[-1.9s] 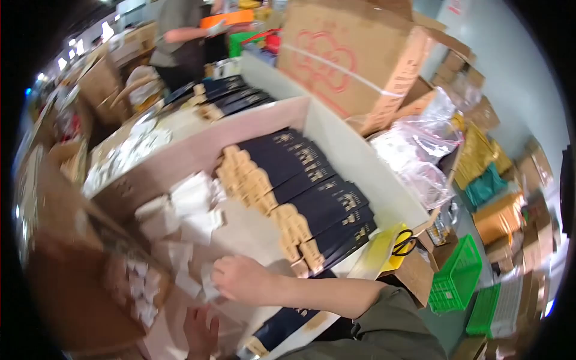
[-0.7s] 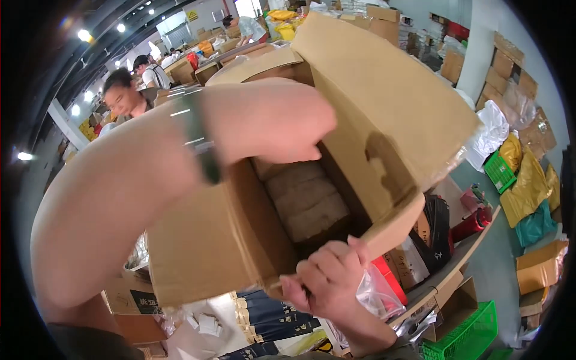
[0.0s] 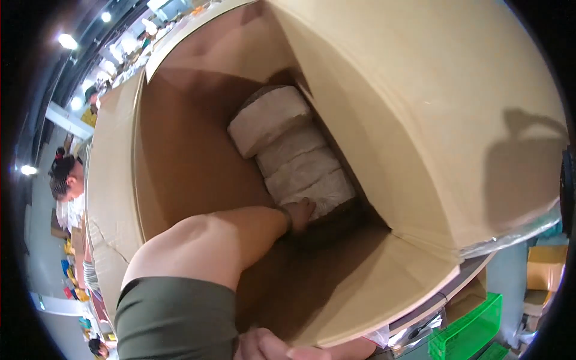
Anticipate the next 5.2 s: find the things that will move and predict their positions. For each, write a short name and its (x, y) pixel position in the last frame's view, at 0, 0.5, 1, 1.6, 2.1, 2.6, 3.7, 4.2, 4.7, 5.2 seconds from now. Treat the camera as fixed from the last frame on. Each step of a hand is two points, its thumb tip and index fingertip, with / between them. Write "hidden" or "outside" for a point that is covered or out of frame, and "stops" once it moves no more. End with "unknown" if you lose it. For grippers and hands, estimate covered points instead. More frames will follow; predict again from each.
large cardboard box with red flower logo: (297, 171) (306, 133) (265, 119) (301, 115) (292, 124) stops
clear plastic bag of white packets: (320, 195) (316, 200) (233, 159) (119, 331) (181, 337) (172, 342) (182, 344) (168, 356) (153, 357) (154, 351)
left hand: (301, 230)/(308, 212) (314, 200)/(312, 196) (207, 97)/(198, 91) (91, 327)/(94, 321) (175, 348)/(177, 343) (169, 355)/(169, 351) (187, 356)/(185, 355) (156, 359)/outside (143, 359)/(148, 353) (146, 352)/(146, 354)
right hand: (250, 338)/(256, 331) (220, 330)/(227, 319) (223, 284)/(238, 282) (245, 254)/(259, 228) (173, 346)/(167, 339) (166, 352)/(159, 346) outside (164, 356)/(169, 359) (150, 359)/outside (153, 349)/(156, 351)

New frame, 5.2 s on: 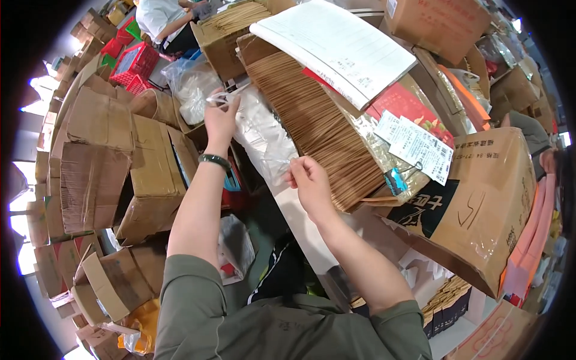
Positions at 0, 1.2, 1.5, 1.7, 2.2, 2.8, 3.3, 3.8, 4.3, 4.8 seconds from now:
clear plastic bag of white packets: (263, 137) (254, 146) (267, 144) stops
bundle of narrow white packets: hidden hidden hidden hidden (236, 112) (372, 276) (384, 300) stops
pile of white folded napkins: (455, 262) (455, 262) (455, 262) (455, 262) (455, 262) (455, 262) (455, 262) (452, 261) (429, 263) (434, 274)
small stack of white napkins: hidden hidden hidden hidden hidden hidden (443, 265) (443, 265) (443, 265) (414, 254)
left hand: (237, 97)/(225, 92) (239, 127)/(235, 119) (266, 132)/(254, 115) (265, 118)/(252, 114) (237, 115)/(240, 109) (364, 289)/(380, 268) (377, 308)/(399, 294) unknown
right hand: (292, 160)/(288, 171) (315, 272)/(317, 273) (325, 272)/(326, 273) (327, 272)/(327, 272) (324, 269)/(324, 271) (372, 295)/(370, 296) (370, 322)/(368, 323) (454, 257)/(465, 257) (422, 261)/(438, 256) (409, 247)/(422, 243)

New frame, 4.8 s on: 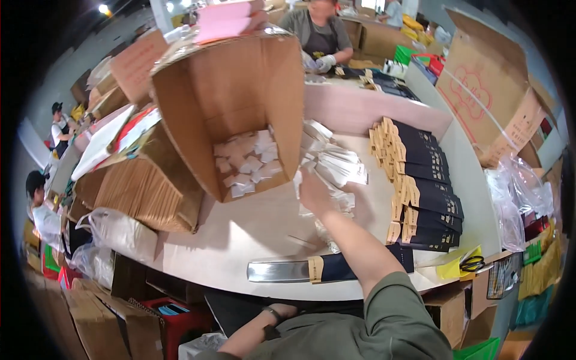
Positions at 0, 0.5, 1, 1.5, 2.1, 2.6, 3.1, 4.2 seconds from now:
small stack of white napkins: (301, 183) (308, 178) (314, 174) (299, 204) stops
white folded napkin: hidden hidden hidden (314, 221) (314, 221) (308, 229) (281, 277) (274, 271)
small square translucent packet: hidden hidden hidden hidden (245, 208) (275, 271) hidden hidden
left hand: (307, 311)/(308, 305) (242, 249)/(239, 234) (240, 202)/(234, 180) (255, 210)/(257, 197) (242, 202)/(238, 200) (266, 268)/(260, 273) (268, 277)/(263, 261) (154, 216)/(155, 211)
right hand: (298, 187)/(302, 170) (296, 184)/(301, 161) (330, 186)/(318, 165) (346, 244)/(349, 232) (346, 211)/(342, 205) (324, 235)/(321, 227) (294, 267)/(296, 260) (310, 284)/(316, 272)

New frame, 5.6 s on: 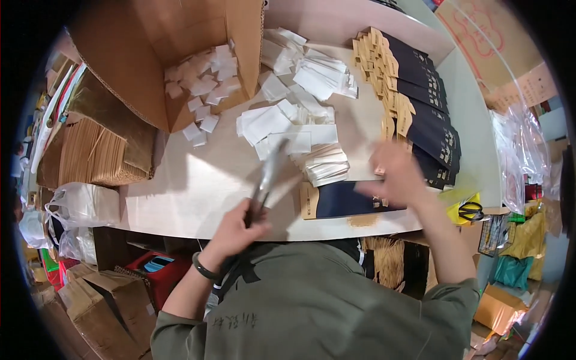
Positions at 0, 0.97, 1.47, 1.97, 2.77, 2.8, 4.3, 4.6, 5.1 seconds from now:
shiny metal scoop: (268, 180) (260, 225) (245, 224) (250, 223) (243, 222) (243, 222) (243, 207) (263, 192) (277, 190)
navy and tan paper sleeve: (349, 199) (345, 205) (344, 208) (344, 208) (355, 206) (355, 205) (341, 212) (413, 161) hidden
navy and tan paper sleeve: hidden hidden hidden hidden hidden hidden hidden (347, 211) (363, 199)
white folded napkin: hidden hidden hidden (280, 141) (257, 221) (257, 220) hidden hidden hidden
small square translucent packet: (198, 139) (198, 139) (203, 136) (232, 224) hidden hidden hidden hidden hidden
left hand: (265, 229)/(263, 210) (258, 243)/(254, 209) (210, 151)/(210, 143) (236, 225)/(228, 215) (127, 136)/(126, 135) (123, 136)/(123, 135) (275, 228)/(264, 195) (253, 223)/(238, 213) (267, 227)/(260, 209)
right hand: (364, 193)/(372, 175) (281, 220)/(289, 218) (304, 189)/(307, 186) (304, 147)/(304, 143) (270, 222)/(273, 218) (270, 221)/(273, 218) (286, 227)/(280, 214) (339, 177)/(346, 174) (302, 214)/(317, 207)

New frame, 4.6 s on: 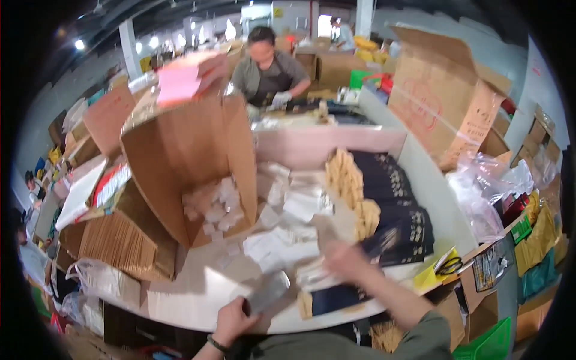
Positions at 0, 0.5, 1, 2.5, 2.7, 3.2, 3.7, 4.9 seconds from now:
shiny metal scoop: (267, 292) (278, 289) (264, 314) (244, 309) (244, 309) (244, 309) (244, 309) (287, 297)
navy and tan paper sleeve: (337, 299) (348, 287) (336, 294) (323, 299) (323, 299) (323, 299) (330, 296) (381, 268)
white folded napkin: hidden hidden (304, 246) (295, 249) (296, 252) (250, 309) (249, 309) hidden
left hand: (260, 318)/(247, 310) (273, 320)/(265, 306) (269, 329)/(268, 302) (131, 246)/(126, 242) (142, 249)/(141, 251) (130, 248)/(127, 241) (209, 317)/(209, 316) (290, 326)/(282, 313)
right hand: (326, 274)/(331, 271) (300, 306)/(312, 300) (282, 312)/(286, 310) (314, 248)/(313, 245) (318, 250)/(317, 247) (261, 309)/(258, 300) (292, 322)/(296, 311) (337, 298)/(339, 285)

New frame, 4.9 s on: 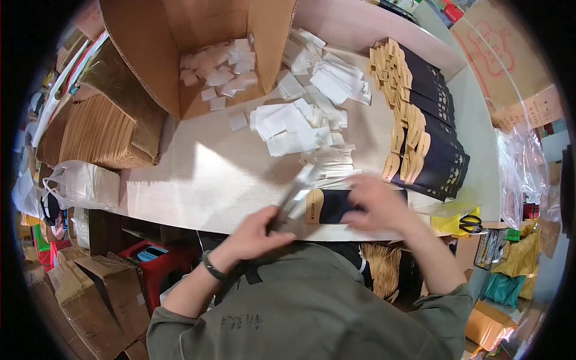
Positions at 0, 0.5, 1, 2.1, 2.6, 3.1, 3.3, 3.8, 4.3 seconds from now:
shiny metal scoop: (295, 198) (279, 198) (252, 207) (252, 207) (252, 207) (252, 207) (252, 207) (245, 191) (287, 196)
navy and tan paper sleeve: (409, 193) (429, 190) stops
navy and tan paper sleeve: (340, 206) (364, 205) (341, 211) (341, 211) (344, 214) (345, 207) (348, 209) (351, 212) (390, 180)
pair of wooden chopsticks: hidden hidden hidden hidden hidden (205, 184) (238, 206) (276, 198) hidden
white folded napkin: hidden hidden (311, 140) (254, 187) (251, 203) (246, 202) (246, 202) hidden hidden
small square translucent packet: (238, 121) (238, 121) (238, 121) (228, 208) hidden hidden hidden hidden hidden
left hand: (292, 237)/(285, 217) (261, 223)/(251, 195) (254, 159)/(249, 135) (215, 192)/(201, 180) (133, 130)/(133, 132) (174, 202)/(178, 198) (204, 205)/(205, 203) (265, 201)/(265, 195) (267, 211)/(257, 195)
right hand: (352, 213)/(358, 198) (305, 206)/(316, 211) (329, 167)/(335, 166) (271, 193)/(274, 192) (264, 210)/(264, 201) (293, 227)/(299, 215) (296, 228)/(302, 216) (293, 224)/(294, 206) (332, 192)/(332, 188)

